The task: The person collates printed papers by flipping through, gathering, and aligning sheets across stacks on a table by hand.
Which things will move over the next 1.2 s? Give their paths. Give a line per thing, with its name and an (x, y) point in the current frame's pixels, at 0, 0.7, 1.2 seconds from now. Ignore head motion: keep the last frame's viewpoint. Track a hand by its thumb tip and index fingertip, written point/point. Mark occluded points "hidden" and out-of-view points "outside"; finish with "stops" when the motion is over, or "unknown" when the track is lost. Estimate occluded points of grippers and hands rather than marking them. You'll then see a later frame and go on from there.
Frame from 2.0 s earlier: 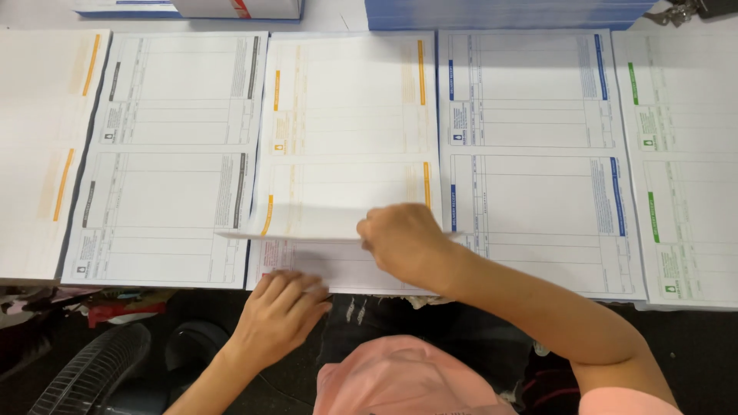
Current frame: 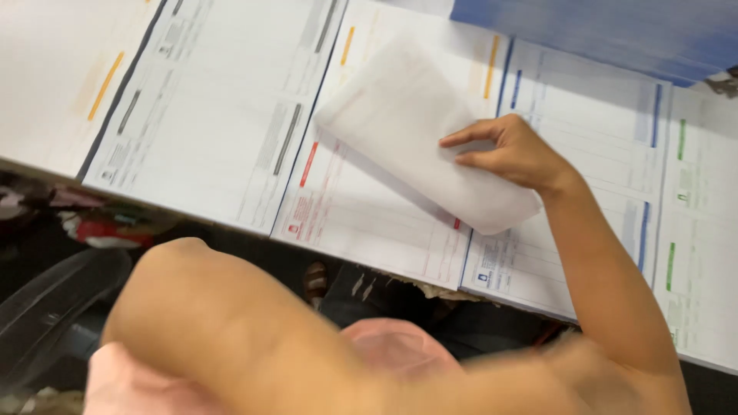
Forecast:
bunch of printed forms with orange-marked top sheet: (413, 121) (475, 183) (562, 188)
left hand: (629, 414)/(707, 372) (413, 241)/(416, 218) (426, 231)/(432, 214)
right hand: (454, 166)/(442, 147) (496, 319)/(513, 325) (558, 321)/(571, 320)

